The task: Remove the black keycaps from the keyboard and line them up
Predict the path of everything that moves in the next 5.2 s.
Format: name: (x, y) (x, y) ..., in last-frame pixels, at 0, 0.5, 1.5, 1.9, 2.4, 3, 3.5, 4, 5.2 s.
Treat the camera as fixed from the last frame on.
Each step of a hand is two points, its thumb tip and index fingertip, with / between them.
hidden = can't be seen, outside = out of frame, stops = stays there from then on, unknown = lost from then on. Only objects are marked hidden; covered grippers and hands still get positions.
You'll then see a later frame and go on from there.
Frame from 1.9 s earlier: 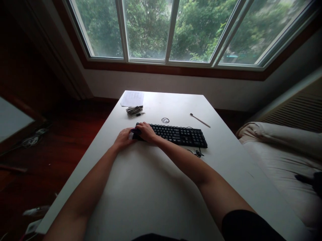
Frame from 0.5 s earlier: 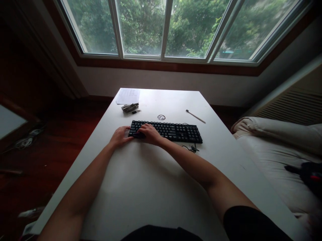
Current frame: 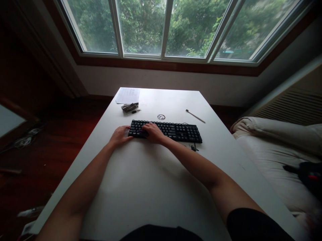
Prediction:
purple cleaning cloth: (144, 132) (182, 136) (138, 137) (130, 136) (176, 140) (202, 130) (189, 137) (193, 125) (199, 118)
left hand: (132, 137)/(131, 128) (131, 137)/(130, 128) (128, 137)/(130, 127) (124, 134)/(131, 130) (127, 135)/(132, 131) (128, 135)/(132, 131) (127, 134)/(132, 130) (127, 134)/(132, 130) (130, 132)/(133, 130)
right hand: (143, 134)/(143, 132) (181, 138)/(180, 136) (138, 140)/(137, 137) (132, 137)/(129, 132) (175, 140)/(177, 139) (202, 130)/(201, 127) (190, 139)/(188, 137) (194, 127)/(191, 125) (204, 118)/(206, 117)

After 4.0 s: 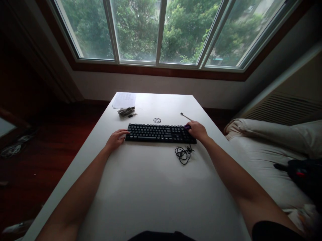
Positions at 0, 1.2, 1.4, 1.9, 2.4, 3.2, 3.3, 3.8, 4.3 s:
purple cleaning cloth: (188, 127) (193, 121) (195, 121) (195, 121) (195, 121) (200, 122) stops
crumpled grey cloth: (126, 112) (126, 112) (126, 112) (126, 112) (126, 112) (129, 112) (129, 113) (117, 119) (112, 124)
thin cleaning brush: (188, 118) (188, 118) (188, 118) (188, 118) (188, 118) (198, 118) stops
left hand: (124, 138)/(130, 134) (127, 136)/(130, 134) (127, 135)/(129, 132) (131, 129)/(131, 126) (133, 126)/(134, 124) (129, 120)/(129, 116) (130, 119)/(130, 116) (120, 123)/(118, 124) (123, 131)/(122, 130)
right hand: (189, 129)/(186, 127) (198, 121)/(200, 120) (198, 122)/(198, 122) (191, 123)/(189, 123) (195, 122)/(192, 124) (204, 122)/(202, 120) (204, 122)/(203, 119) (202, 120)/(199, 121) (177, 139)/(174, 131)

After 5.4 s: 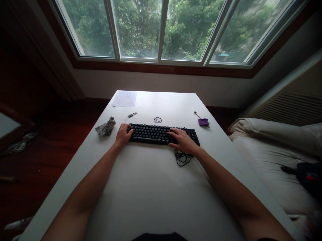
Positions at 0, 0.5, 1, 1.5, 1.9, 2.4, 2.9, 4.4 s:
black wire keycap puller: (131, 116) (131, 116) (130, 116) (150, 114) (153, 119) (154, 126) (177, 160) (134, 117)
left hand: (132, 130)/(132, 128) (130, 130)/(131, 128) (127, 131)/(129, 129) (128, 132)/(129, 130) (130, 133)/(131, 130) (132, 134)/(133, 130) (136, 135)/(136, 128) (131, 132)/(131, 127)
right hand: (170, 144)/(167, 133) (142, 124)/(141, 122) (127, 118)/(130, 116) (152, 117)/(150, 112) (154, 124)/(151, 121) (153, 129)/(152, 128) (178, 160)/(176, 161) (134, 118)/(134, 118)

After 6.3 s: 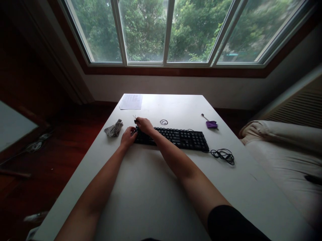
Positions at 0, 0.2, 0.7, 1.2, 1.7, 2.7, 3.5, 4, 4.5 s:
black wire keycap puller: (136, 122) (139, 121) (144, 121) (148, 126) (150, 127) (159, 137) (155, 144) (154, 143) (156, 142)
black keycap: hidden (137, 127) (140, 125) (143, 129) (143, 131) (141, 131) (137, 119) (137, 114) (137, 115)
left hand: (136, 133)/(136, 130) (136, 133)/(136, 129) (136, 132)/(136, 128) (142, 133)/(144, 130) (143, 133)/(145, 131) (142, 133)/(143, 132) (138, 121)/(139, 118) (138, 115)/(139, 113) (137, 119)/(139, 117)
right hand: (137, 122)/(136, 122) (139, 123)/(138, 122) (143, 123)/(143, 122) (148, 129)/(147, 128) (149, 130)/(148, 130) (157, 142)/(156, 140) (154, 147)/(152, 146) (155, 146)/(153, 145) (156, 144)/(154, 144)

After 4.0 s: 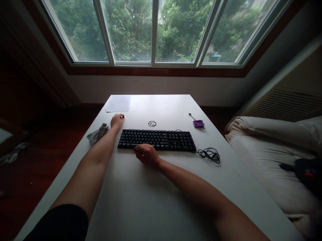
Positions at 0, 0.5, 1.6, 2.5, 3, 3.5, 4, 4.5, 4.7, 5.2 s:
black wire keycap puller: (136, 149) (139, 147) (129, 123) (133, 125) (131, 130) (133, 131) (134, 154) stops
black keycap: hidden hidden hidden (129, 130) (127, 133) (128, 134) (121, 128) (123, 118) stops
left hand: (123, 119)/(124, 116) (121, 123)/(123, 120) (123, 132)/(124, 131) (123, 132)/(123, 130) (126, 136)/(128, 132) (127, 136)/(130, 132) (122, 129)/(123, 126) (125, 121)/(126, 119) (126, 119)/(126, 117) (124, 120)/(125, 115)
right hand: (137, 152)/(136, 152) (139, 150)/(137, 150) (130, 124)/(129, 124) (132, 127)/(131, 126) (131, 131)/(131, 131) (134, 132)/(134, 132) (134, 156)/(135, 154) stops

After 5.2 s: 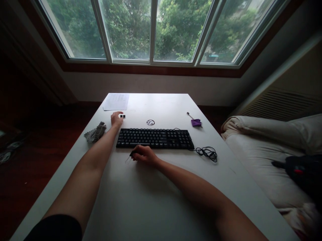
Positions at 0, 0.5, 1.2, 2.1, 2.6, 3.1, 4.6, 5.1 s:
black wire keycap puller: (133, 153) (148, 129) (133, 121) (132, 123) (140, 124) (142, 128) (145, 129) (146, 128)
black keycap: hidden hidden hidden hidden (134, 127) (137, 131) (126, 116) hidden
left hand: (122, 118)/(123, 114) (126, 129)/(129, 128) (124, 127)/(126, 126) (123, 128)/(125, 127) (122, 128)/(124, 127) (135, 135)/(139, 130) (127, 119)/(130, 115) (127, 117)/(128, 115)
right hand: (134, 156)/(134, 155) (148, 131)/(149, 128) (134, 122)/(133, 121) (132, 125)/(131, 124) (139, 125)/(139, 124) (143, 130)/(142, 128) (144, 130)/(145, 130) (145, 131)/(145, 130)

